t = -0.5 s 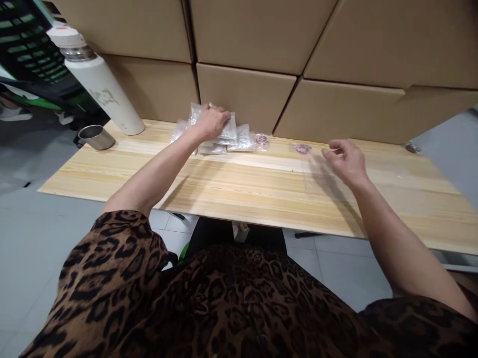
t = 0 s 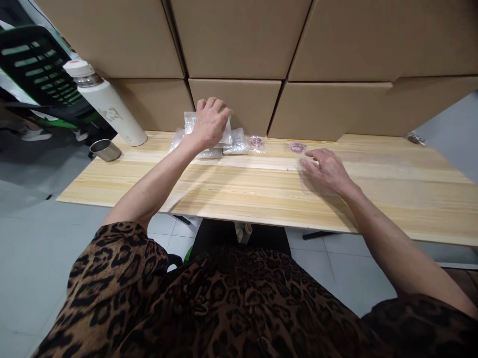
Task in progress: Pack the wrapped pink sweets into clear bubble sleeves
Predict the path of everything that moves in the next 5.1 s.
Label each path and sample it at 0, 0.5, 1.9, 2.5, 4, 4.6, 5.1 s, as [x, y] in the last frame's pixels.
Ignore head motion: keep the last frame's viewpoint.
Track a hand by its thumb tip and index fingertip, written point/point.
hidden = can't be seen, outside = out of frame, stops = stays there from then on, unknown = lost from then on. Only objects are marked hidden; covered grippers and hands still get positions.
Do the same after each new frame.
wrapped pink sweet: [297, 147] [299, 148] [271, 171] [267, 173] [277, 216] [330, 219] hidden
wrapped pink sweet: [256, 142] [256, 142] [266, 147] [267, 166] [277, 210] [333, 216] hidden
clear plastic sleeve: [366, 177] [366, 177] [366, 177] [366, 177] [366, 177] [324, 194] [310, 194]
left hand: [229, 119]/[236, 114] [282, 176]/[284, 167] [281, 173]/[279, 176] [265, 150]/[274, 163] [282, 210]/[278, 203] [320, 210]/[314, 186] [296, 200]/[279, 191]
right hand: [303, 161]/[301, 155] [297, 149]/[298, 153] [263, 153]/[265, 148] [271, 168]/[262, 159] unknown

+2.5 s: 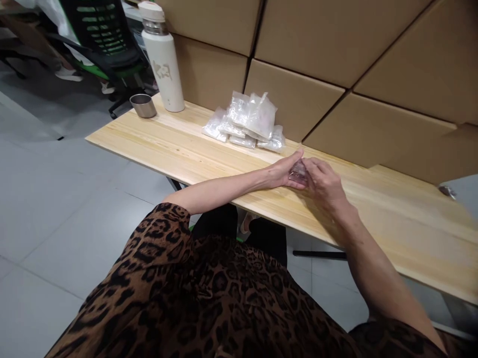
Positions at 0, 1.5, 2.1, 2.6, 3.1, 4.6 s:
wrapped pink sweet: [298, 176] [315, 216] [361, 236] hidden hidden [308, 186]
wrapped pink sweet: [300, 169] [318, 211] [367, 235] hidden hidden [310, 186]
clear plastic sleeve: [381, 212] [381, 212] [356, 212] [334, 209] hidden [329, 200]
left hand: [305, 152]/[311, 167] [327, 211]/[315, 205] [357, 224]/[350, 201] [320, 210]/[301, 198] unknown

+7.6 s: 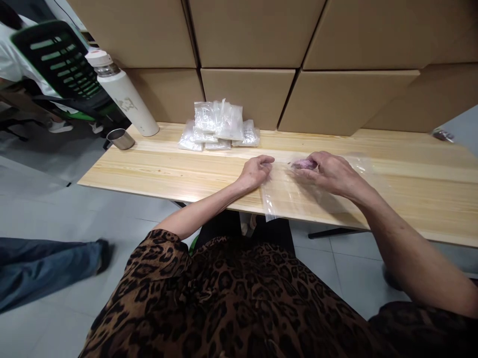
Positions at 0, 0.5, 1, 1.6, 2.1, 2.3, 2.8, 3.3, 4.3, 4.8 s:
wrapped pink sweet: [302, 165] [301, 167] [301, 169] [291, 168] [293, 174] [291, 174] [284, 170] [294, 163] hidden hidden
wrapped pink sweet: [305, 164] [303, 166] [303, 168] [292, 167] [295, 172] [294, 172] [285, 168] [296, 162] hidden hidden
clear plastic sleeve: [320, 187] [319, 187] [319, 187] [311, 186] [299, 183] [299, 184] [296, 184] [301, 178] [306, 177] [282, 168]
left hand: [271, 167]/[275, 162] [269, 168]/[262, 147] [268, 167]/[255, 146] [274, 151]/[269, 161] [283, 161]/[279, 159] [288, 164]/[286, 161] [285, 168]/[283, 161] [287, 158]/[283, 162] [292, 159]/[286, 157] [288, 153]/[284, 155]
right hand: [296, 172]/[305, 172] [295, 166]/[307, 171] [296, 168]/[308, 176] [283, 161]/[299, 168] [283, 154]/[277, 166] [282, 157]/[276, 166] [291, 166]/[291, 158] [285, 173]/[285, 158] [323, 167]/[330, 162] [278, 185]/[274, 173]

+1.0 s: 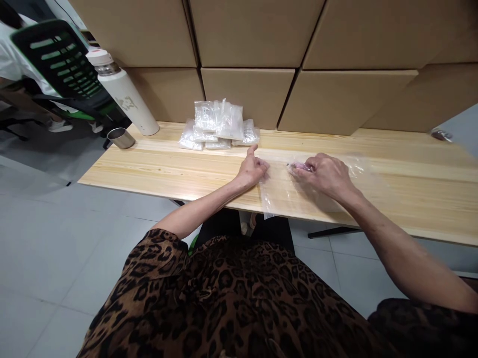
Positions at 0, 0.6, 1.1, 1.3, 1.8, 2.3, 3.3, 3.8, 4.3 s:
wrapped pink sweet: [300, 168] [290, 167] [292, 173] [291, 173] [283, 169] [294, 162] hidden hidden hidden
wrapped pink sweet: [302, 167] [292, 166] [294, 171] [293, 171] [285, 167] [295, 161] hidden hidden hidden
clear plastic sleeve: [318, 186] [310, 185] [298, 182] [298, 183] [295, 183] [300, 177] [305, 176] [282, 167] [288, 144]
left hand: [268, 167]/[255, 146] [274, 150]/[268, 160] [283, 161]/[279, 158] [287, 163]/[285, 160] [284, 167]/[282, 161] [287, 157]/[283, 161] [291, 158]/[285, 156] [287, 152]/[283, 154] [290, 146]/[289, 139]
right hand: [295, 168]/[307, 175] [282, 160]/[298, 167] [283, 153]/[276, 165] [281, 156]/[275, 165] [290, 165]/[290, 158] [284, 172]/[284, 157] [321, 166]/[329, 161] [277, 184]/[273, 172] [312, 159]/[277, 178]

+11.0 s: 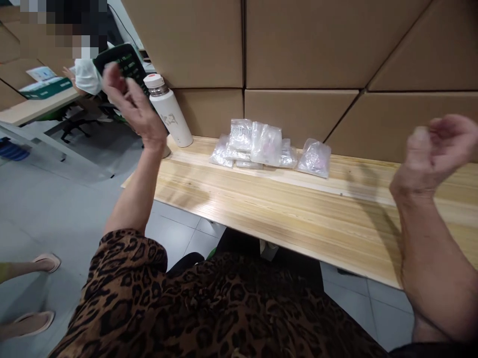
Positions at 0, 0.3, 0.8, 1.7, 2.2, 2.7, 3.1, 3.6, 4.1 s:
clear plastic sleeve: [221, 152] [221, 152] [221, 152] [221, 152] [222, 155] [206, 154] [230, 177] [269, 187] [282, 195]
left hand: [132, 86]/[121, 74] [277, 153]/[281, 137] [275, 158]/[274, 142] [255, 145]/[255, 132] [214, 148]/[210, 146] [207, 154]/[201, 156] [234, 177]/[226, 182] [283, 199]/[267, 187] [296, 194]/[279, 184]

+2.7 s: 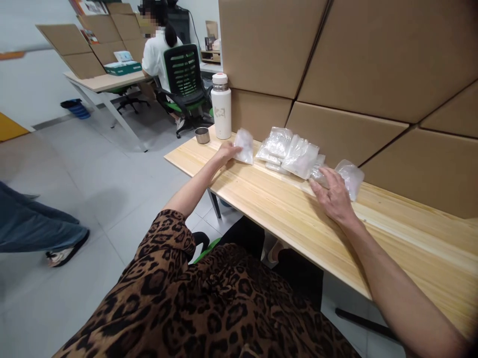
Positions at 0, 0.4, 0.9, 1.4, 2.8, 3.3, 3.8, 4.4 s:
clear plastic sleeve: [243, 146] [265, 167] [302, 180] [315, 187] hidden hidden outside outside
small wrapped sweet packet: hidden hidden hidden hidden [309, 194] [311, 196] [302, 190] [299, 188]
left hand: [242, 147]/[237, 148] [264, 171]/[255, 174] [308, 198]/[293, 187] [322, 196]/[305, 188] [318, 220]/[313, 186] [321, 226]/[319, 208] [314, 214]/[314, 201] [319, 221]/[321, 209]
right hand: [311, 182]/[314, 169] [281, 187]/[281, 175] [304, 194]/[305, 185] [320, 199]/[316, 199] unknown

